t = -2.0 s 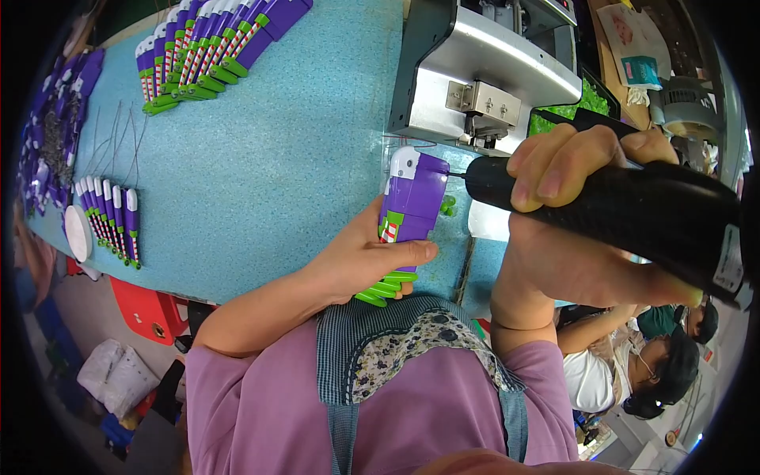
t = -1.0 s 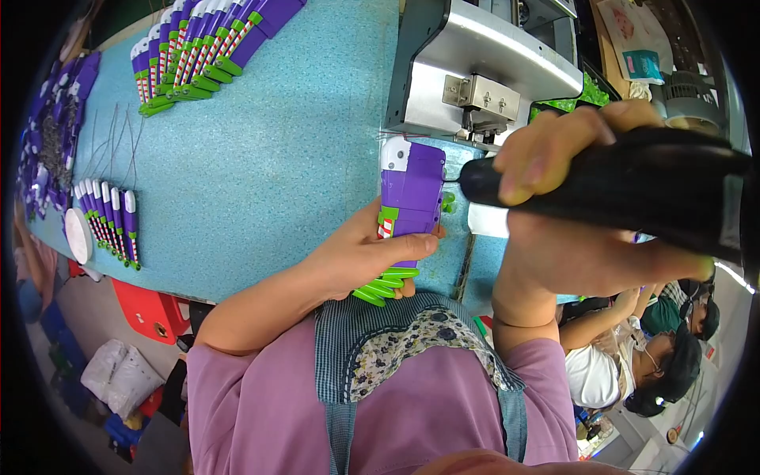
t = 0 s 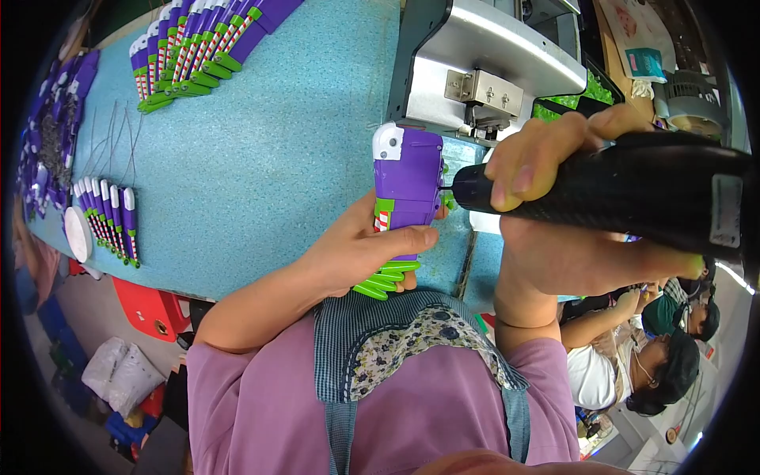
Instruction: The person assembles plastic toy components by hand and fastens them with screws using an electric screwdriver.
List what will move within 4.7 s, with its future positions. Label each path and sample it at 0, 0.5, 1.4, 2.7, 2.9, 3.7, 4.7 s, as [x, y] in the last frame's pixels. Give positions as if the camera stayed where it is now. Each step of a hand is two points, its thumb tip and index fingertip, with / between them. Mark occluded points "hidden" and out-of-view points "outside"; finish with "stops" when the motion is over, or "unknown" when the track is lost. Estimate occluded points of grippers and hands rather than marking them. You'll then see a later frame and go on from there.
black electric screwdriver: [608, 194] [612, 211] [615, 195] [575, 184] [577, 183] [638, 244] [620, 215]
bunch of purple toy wings: [403, 204] [394, 199] [319, 148] hidden hidden hidden hidden
bunch of purple toy wings: [209, 46] [209, 46] [209, 46] [216, 24] [227, 31] [401, 231] [413, 225]
left hand: [438, 235]/[433, 213] [431, 226]/[430, 203] [361, 193]/[363, 162] [257, 41]/[214, 22] [269, 59]/[234, 39] [418, 251]/[412, 208] [432, 243]/[425, 199]
right hand: [689, 295]/[604, 106] [693, 312]/[629, 111] [677, 278]/[624, 119] [597, 243]/[544, 128] [606, 238]/[553, 125] [689, 353]/[673, 152] [691, 313]/[647, 133]

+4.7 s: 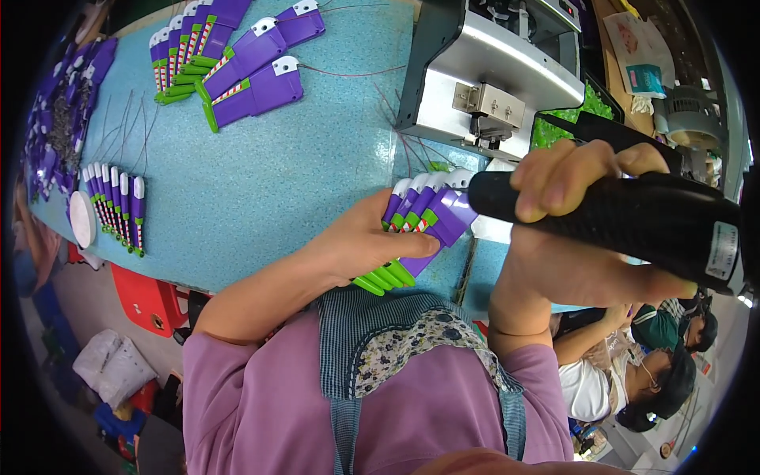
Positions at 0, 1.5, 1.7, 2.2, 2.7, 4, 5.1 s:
black electric screwdriver: [612, 216] [629, 166] [614, 196] [587, 202] [597, 208] [495, 220] [600, 290]
bunch of purple toy wings: [418, 228] [428, 229] [428, 229] [422, 231] [426, 231] [413, 241] [406, 196]
left hand: [435, 247]/[429, 206] [448, 246]/[443, 205] [449, 248]/[442, 202] [453, 256]/[447, 209] [455, 255]/[450, 206] [440, 267]/[434, 247] [429, 231]/[413, 175]
right hand: [683, 308]/[634, 140] [708, 273]/[666, 100] [694, 298]/[643, 121] [672, 278]/[583, 114] [687, 303]/[626, 120] [534, 314]/[478, 142] [634, 379]/[634, 219]

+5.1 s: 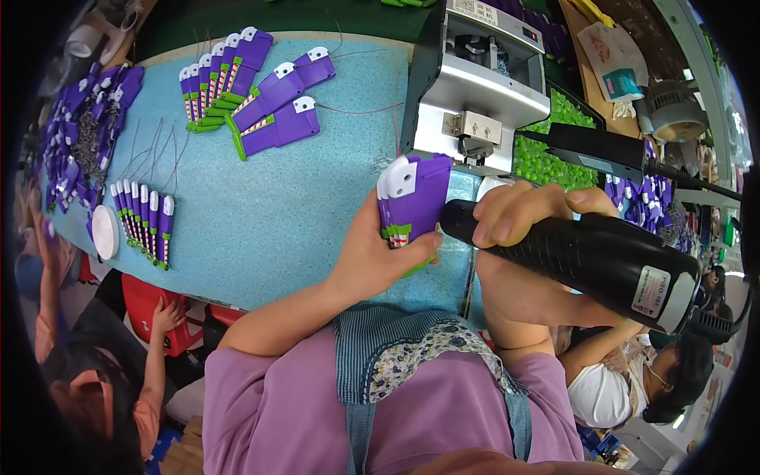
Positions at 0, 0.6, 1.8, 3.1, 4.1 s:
black electric screwdriver: [576, 253] [596, 190] [586, 197] [566, 176] [560, 177]
bunch of purple toy wings: [411, 208] [400, 230] [410, 232] [407, 227] [403, 221]
left hand: [433, 240]/[417, 193] [418, 249]/[411, 218] [429, 250]/[421, 218] [428, 244]/[428, 222] [424, 239]/[425, 221]
right hand: [633, 336]/[589, 186] [672, 280]/[610, 117] [665, 268]/[572, 124] [647, 236]/[537, 119] [637, 236]/[527, 123]

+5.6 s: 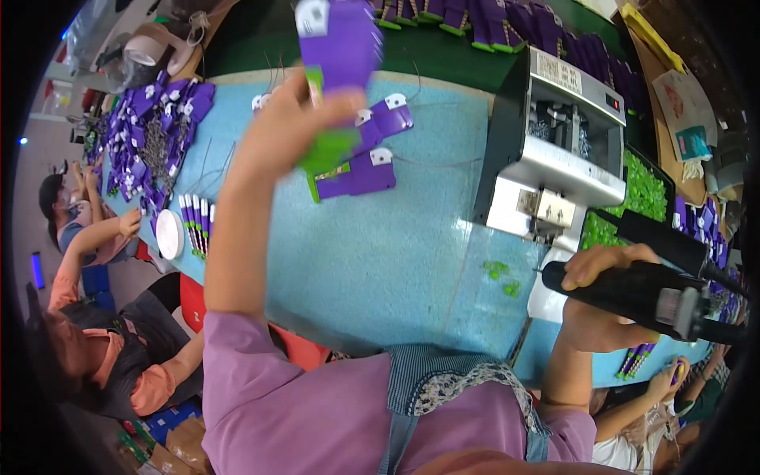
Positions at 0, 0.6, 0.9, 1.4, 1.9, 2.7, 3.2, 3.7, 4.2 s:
black electric screwdriver: [629, 293] [611, 287] [610, 276] [609, 277] [605, 279] [597, 278] stops
bunch of purple toy wings: [337, 74] [324, 2] outside outside outside [314, 13] stops
bunch of purple toy wings: [356, 157] [356, 157] [356, 157] [356, 157] [356, 157] [353, 151] [363, 133] [398, 120] [353, 83]
left hand: [363, 102]/[346, 79] outside outside outside outside [354, 193]/[342, 160] [356, 159]/[337, 139] [394, 135]/[383, 106] [375, 95]/[345, 73]
right hand: [661, 353]/[631, 238] [631, 339]/[600, 242] [623, 328]/[593, 231] [624, 321]/[590, 236] [612, 323]/[586, 233] [596, 327]/[580, 229] [603, 327]/[584, 231] [610, 322]/[586, 229] [611, 321]/[586, 228]

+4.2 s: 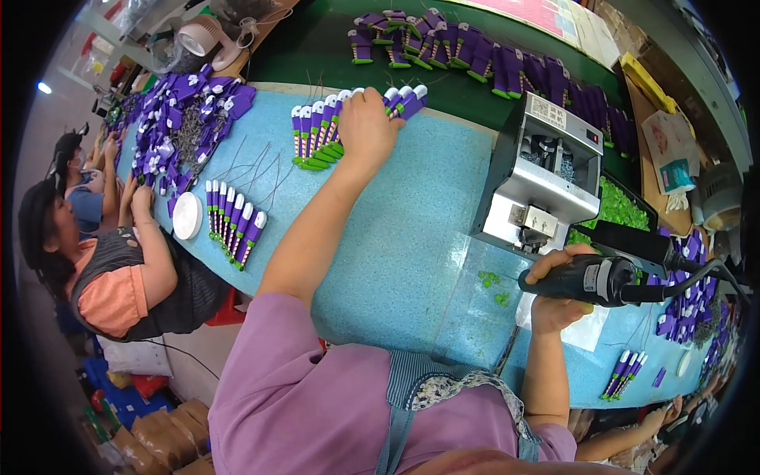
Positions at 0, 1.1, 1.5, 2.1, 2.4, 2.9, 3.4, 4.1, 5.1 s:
black electric screwdriver: [578, 279] [596, 289] [624, 257] [585, 298] [592, 284] [586, 295] [593, 278] [571, 280] [574, 290]
bunch of purple toy wings: [386, 112] [425, 261] [460, 302] [464, 307] [468, 306] [470, 311] [473, 307] [471, 313] [473, 315]
left hand: [402, 125]/[380, 102] [423, 284]/[406, 258] [470, 321]/[472, 289] [479, 324]/[485, 292] [482, 323]/[487, 290] [485, 327]/[488, 297] [487, 324]/[493, 293] [490, 330]/[494, 299] [492, 333]/[498, 302]
right hand: [588, 313]/[568, 243] [620, 338]/[594, 243] [670, 336]/[634, 211] [634, 373]/[594, 237] [651, 357]/[605, 219] [643, 363]/[594, 227] [657, 343]/[607, 209] [632, 334]/[567, 220] [632, 350]/[576, 231]

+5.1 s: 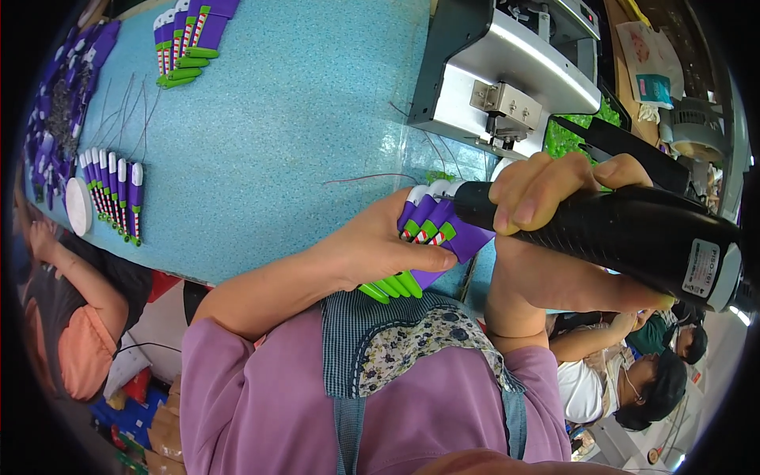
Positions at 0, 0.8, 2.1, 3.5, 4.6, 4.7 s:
black electric screwdriver: [600, 228] [617, 224] [622, 267] [644, 182] [657, 200] [653, 176]
bunch of purple toy wings: [429, 237] [434, 231] [408, 203] [410, 214] [295, 160] [364, 189]
left hand: [458, 261]/[457, 211] [454, 257]/[451, 201] [443, 239]/[425, 204] [441, 242]/[431, 207] [367, 184]/[375, 186] [403, 208]/[403, 185]
right hand: [662, 320]/[612, 140] [680, 326]/[661, 154] [659, 361]/[661, 189] [683, 293]/[679, 131] [694, 313]/[710, 149] [688, 307]/[698, 126]

